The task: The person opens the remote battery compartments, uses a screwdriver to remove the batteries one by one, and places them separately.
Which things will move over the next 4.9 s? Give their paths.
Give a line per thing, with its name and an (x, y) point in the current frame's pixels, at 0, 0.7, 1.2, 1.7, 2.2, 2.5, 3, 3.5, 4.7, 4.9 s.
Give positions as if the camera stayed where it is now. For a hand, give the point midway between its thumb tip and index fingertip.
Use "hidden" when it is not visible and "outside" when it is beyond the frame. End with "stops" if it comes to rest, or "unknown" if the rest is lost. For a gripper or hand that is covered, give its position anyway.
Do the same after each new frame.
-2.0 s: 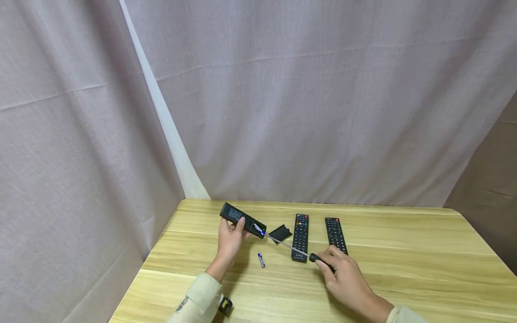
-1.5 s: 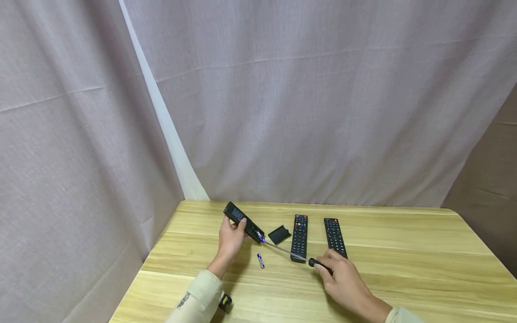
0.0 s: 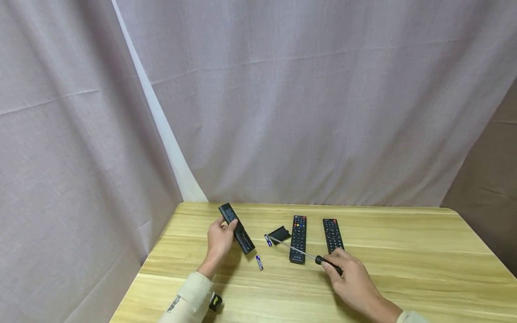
black remote with dark printed back: (237, 228) (241, 237) (245, 237) stops
screwdriver with black and yellow handle: (311, 256) (322, 255) (325, 253) (324, 251) (327, 251) (327, 251) (329, 251) (336, 252) (346, 249) (351, 250)
left hand: (243, 218) (248, 224) (253, 226) (254, 231) (254, 233) (253, 234) (253, 236) (253, 236) (259, 243) (260, 243)
right hand: (328, 259) (339, 257) (344, 255) (344, 255) (346, 256) (347, 255) (349, 255) (355, 255) (365, 252) (369, 252)

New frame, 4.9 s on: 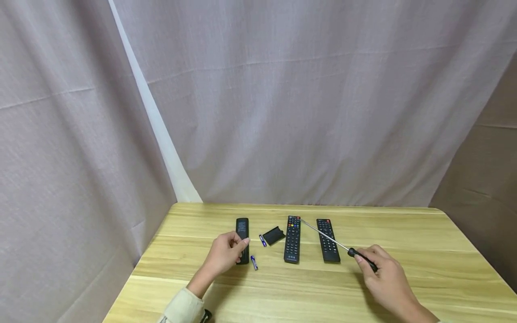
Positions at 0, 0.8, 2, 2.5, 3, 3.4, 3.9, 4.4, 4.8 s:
screwdriver with black and yellow handle: (345, 248) (377, 250) (389, 259) (402, 253) (404, 251) (399, 240) stops
left hand: (255, 243) (253, 244) (253, 241) (254, 242) (255, 241) (255, 240) (258, 241) (283, 240) (299, 236)
right hand: (361, 251) (394, 254) (401, 270) (414, 265) (415, 263) (413, 251) (386, 246) (383, 247) (378, 247)

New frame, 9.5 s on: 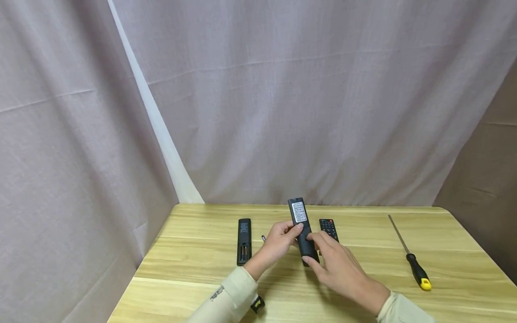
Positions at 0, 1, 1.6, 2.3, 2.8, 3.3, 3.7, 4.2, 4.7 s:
black remote with white label: (304, 231) (304, 233) (304, 234) (295, 232) (287, 230) stops
left hand: (314, 226) (315, 229) (315, 230) (305, 226) (296, 223) stops
right hand: (312, 247) (311, 249) (312, 251) (313, 251) (321, 250) (324, 253) (322, 265) (320, 266) (324, 263)

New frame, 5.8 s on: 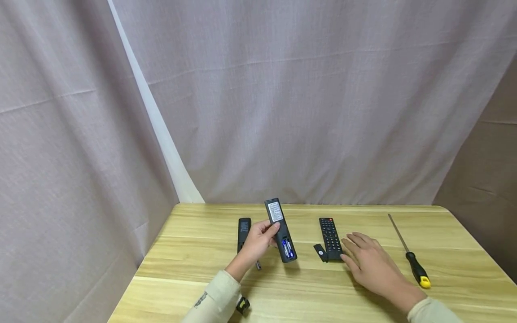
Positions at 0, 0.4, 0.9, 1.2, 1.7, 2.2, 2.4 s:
black remote with white label: (280, 230) (279, 229) (279, 228) (280, 228) (281, 228) (280, 219) (279, 218)
screwdriver with black and yellow handle: (407, 251) (407, 251) (408, 251) (409, 252) (409, 251) (394, 238) (381, 240)
left hand: (290, 224) (288, 223) (289, 223) (290, 222) (291, 223) (288, 212) (288, 211)
right hand: (349, 247) (392, 248) (421, 263) (418, 262) (423, 260) (405, 249) (391, 252)

